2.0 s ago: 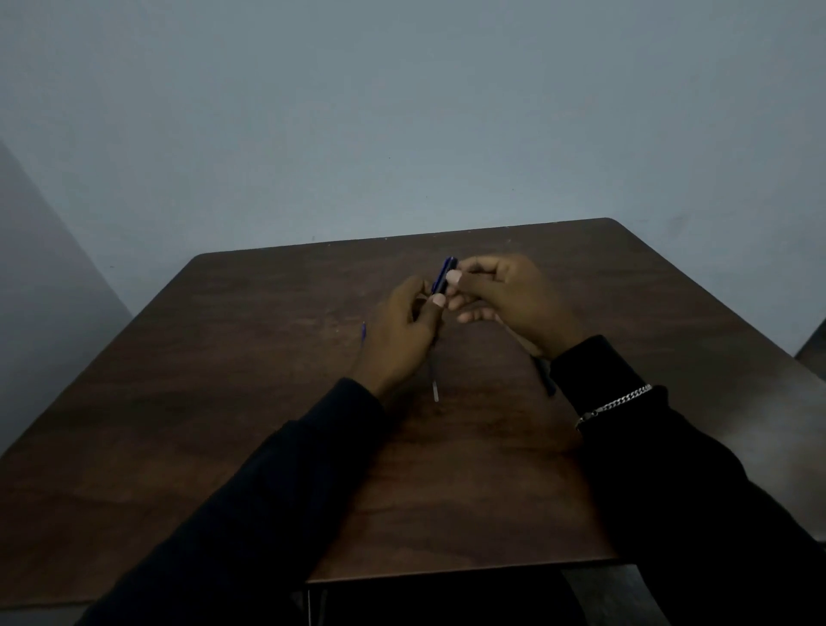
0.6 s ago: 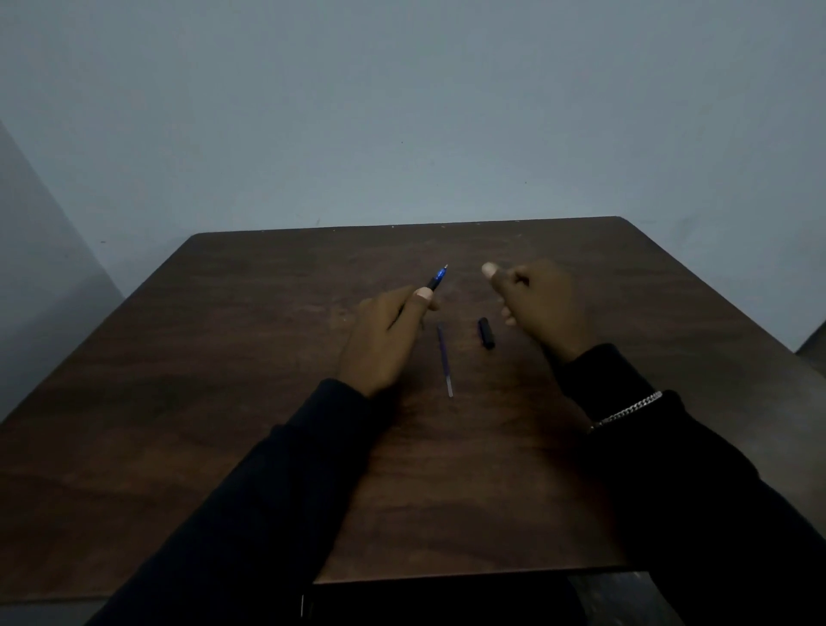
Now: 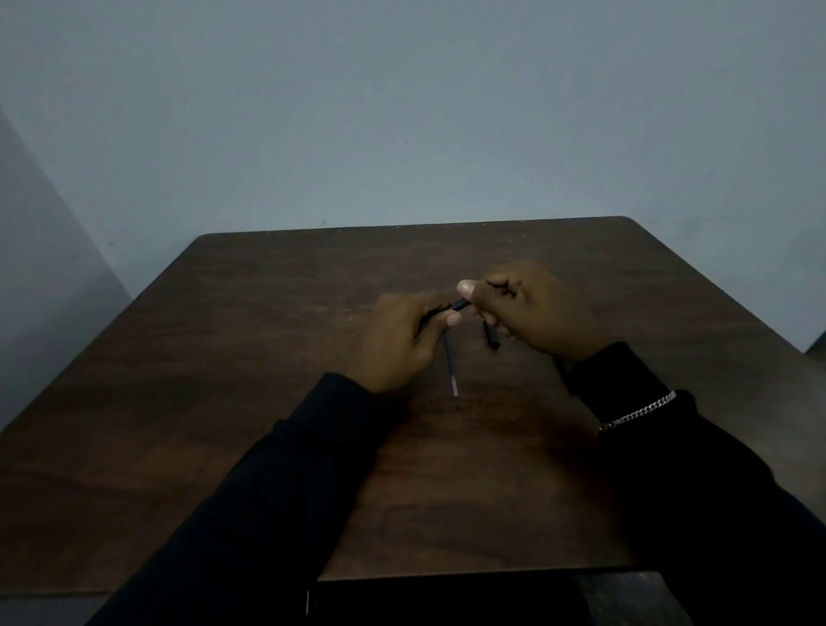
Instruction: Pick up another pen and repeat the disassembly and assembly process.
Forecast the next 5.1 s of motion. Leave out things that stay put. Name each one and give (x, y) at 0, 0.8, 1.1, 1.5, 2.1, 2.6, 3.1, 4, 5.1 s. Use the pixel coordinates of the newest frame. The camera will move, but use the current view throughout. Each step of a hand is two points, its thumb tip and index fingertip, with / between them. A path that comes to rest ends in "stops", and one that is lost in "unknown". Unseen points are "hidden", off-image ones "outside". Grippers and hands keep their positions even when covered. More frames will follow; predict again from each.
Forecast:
dark pen barrel: (435, 314) (429, 321) (427, 322) (426, 321) (430, 323) (428, 323) (417, 309) stops
blue-tipped pen grip section: (462, 303) (472, 300) (469, 303) (458, 307) (476, 302) (463, 309) (537, 232) (511, 319) hidden
left hand: (450, 308)/(435, 335) (449, 315)/(435, 341) (448, 315)/(438, 341) (444, 314)/(431, 340) (451, 318)/(440, 342) (453, 313)/(449, 330) (432, 295)/(430, 318) (436, 298)/(430, 320) (443, 299)/(442, 319)
right hand: (465, 282)/(479, 315) (466, 309)/(465, 309) (468, 311)/(461, 303) (463, 300)/(464, 304) (473, 310)/(466, 306) (463, 298)/(464, 302) (533, 232)/(528, 224) (504, 327)/(518, 321) (455, 282)/(453, 284)

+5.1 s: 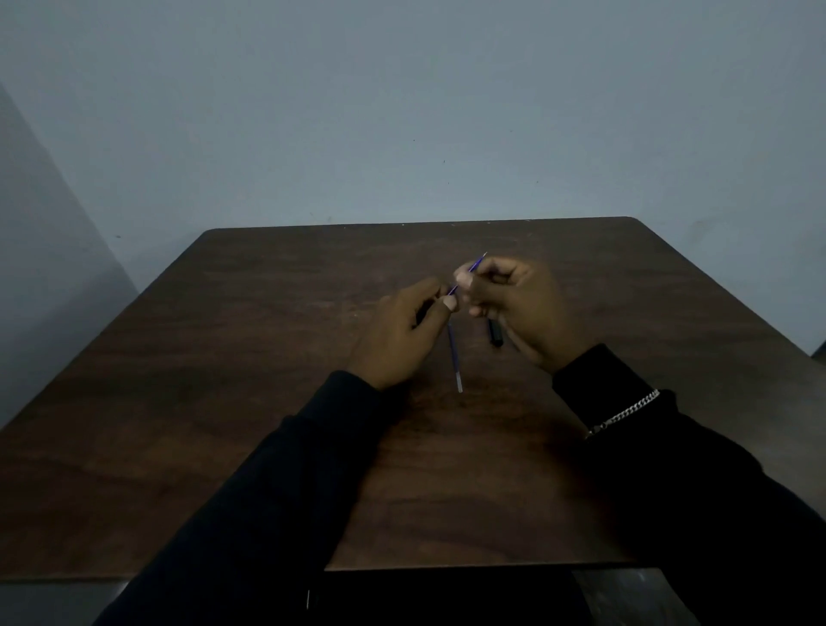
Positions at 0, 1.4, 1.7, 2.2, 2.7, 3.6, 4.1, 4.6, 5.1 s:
dark pen barrel: (427, 308) (378, 302) (390, 304) (397, 304) stops
blue-tipped pen grip section: hidden hidden hidden (513, 333) (513, 333) (513, 333) (513, 333) (517, 335) (490, 256)
blue ink refill: (465, 278) (384, 361) stops
blue ink refill: (454, 358) (454, 358) (458, 366) (454, 254) (454, 248) (415, 288) (423, 285) stops
left hand: (449, 296)/(448, 316) (372, 292)/(394, 309) (385, 297)/(398, 320) (397, 302)/(419, 312) (404, 304)/(425, 306) (404, 305)/(413, 315) (406, 305)/(421, 312) stops
right hand: (461, 279)/(460, 281) (457, 323)/(459, 314) (445, 334)/(444, 324) (466, 245)/(460, 250) (466, 239)/(463, 231) (434, 278)/(431, 275) (443, 278)/(439, 276) (525, 322)/(532, 320) (492, 253)/(491, 260)

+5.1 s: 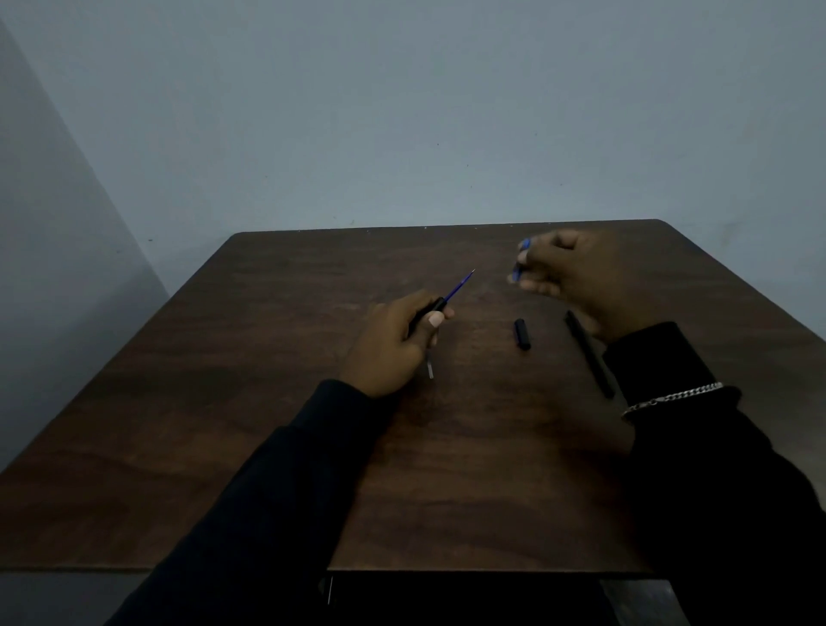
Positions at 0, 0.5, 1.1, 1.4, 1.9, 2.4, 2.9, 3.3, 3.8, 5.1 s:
blue-tipped pen grip section: (521, 259) (499, 252) (483, 266) (479, 276) (463, 294) (462, 307) (470, 294) (471, 298) (473, 297) (459, 311)
right hand: (522, 256)/(521, 263) (502, 251)/(501, 250) (486, 263)/(485, 264) (480, 276)/(479, 273) (468, 295)/(467, 292) (457, 278)/(483, 326) (455, 300)/(465, 305) (460, 312)/(459, 300) (461, 303)/(460, 303) (456, 295)/(466, 309)

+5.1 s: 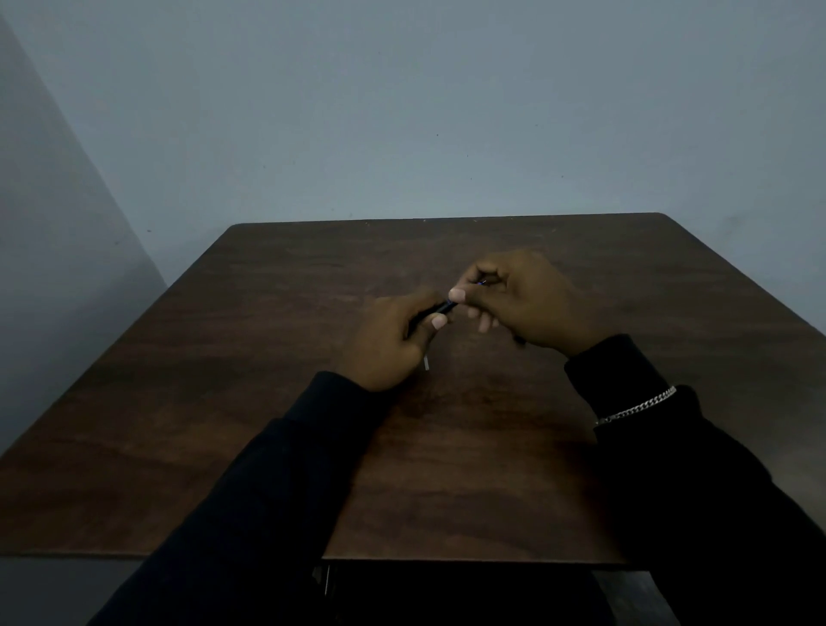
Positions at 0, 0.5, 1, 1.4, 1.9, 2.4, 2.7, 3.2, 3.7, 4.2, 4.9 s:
dark pen barrel: (425, 315) (423, 313) (425, 312) (419, 303) (418, 302) (418, 303) (421, 304) (418, 306) (491, 285) (551, 349) (557, 358)
dark pen cap: (519, 339) (519, 339) (519, 339) (519, 339) (509, 286) (501, 239) (479, 257) (455, 277) (516, 244) (550, 302) (554, 317)
blue-tipped pen grip section: (454, 302) (467, 288) (470, 287) (452, 278) (451, 278) (451, 279) (454, 280) hidden hidden hidden hidden
left hand: (439, 313)/(451, 311) (439, 310)/(447, 317) (438, 309)/(443, 323) (429, 299)/(430, 316) (429, 297)/(427, 315) (433, 299)/(431, 315) (432, 302)/(434, 316) (428, 308)/(431, 323) (487, 295)/(493, 306) (554, 348)/(548, 350) (553, 338)/(547, 347)
right hand: (452, 287)/(462, 301) (459, 298)/(459, 293) (454, 293)/(464, 298) (495, 233)/(507, 275) (502, 335)/(505, 324) (499, 244)/(510, 225) (475, 265)/(485, 243) (456, 282)/(459, 264) (508, 255)/(508, 233) (540, 309)/(549, 304) (544, 307)/(557, 304)

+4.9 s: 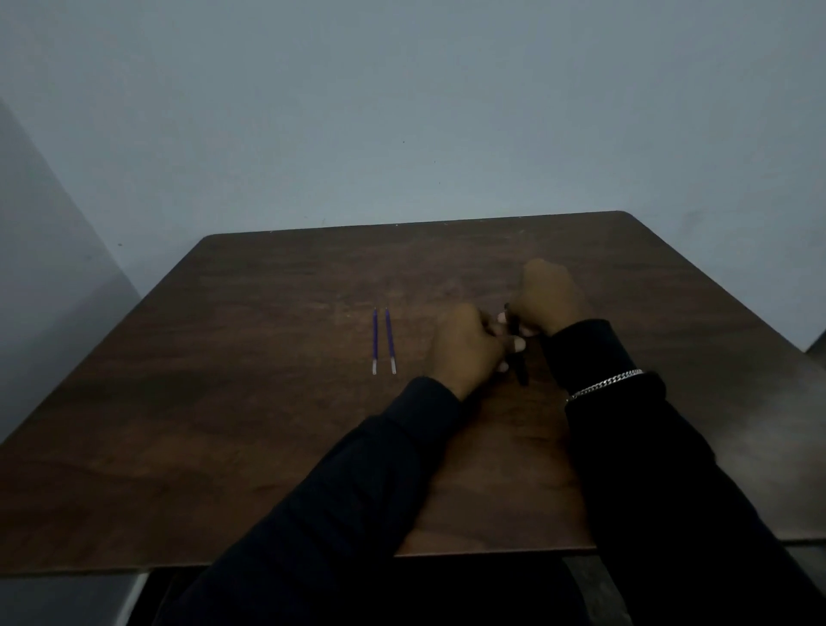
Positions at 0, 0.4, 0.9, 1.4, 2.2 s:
blue ink refill: (391, 341) (391, 341) (380, 346) (399, 329) (472, 332)
blue ink refill: (374, 341) (374, 341) (373, 333) (391, 326) (460, 331)
left hand: (513, 338)/(508, 347) (367, 308)/(359, 319) (377, 337)/(369, 346) (391, 334)/(385, 348) (455, 339)/(454, 359)
right hand: (507, 308)/(519, 305) (437, 285)/(449, 279) (385, 336)/(392, 334) (415, 335)/(419, 342) (481, 341)/(486, 353)

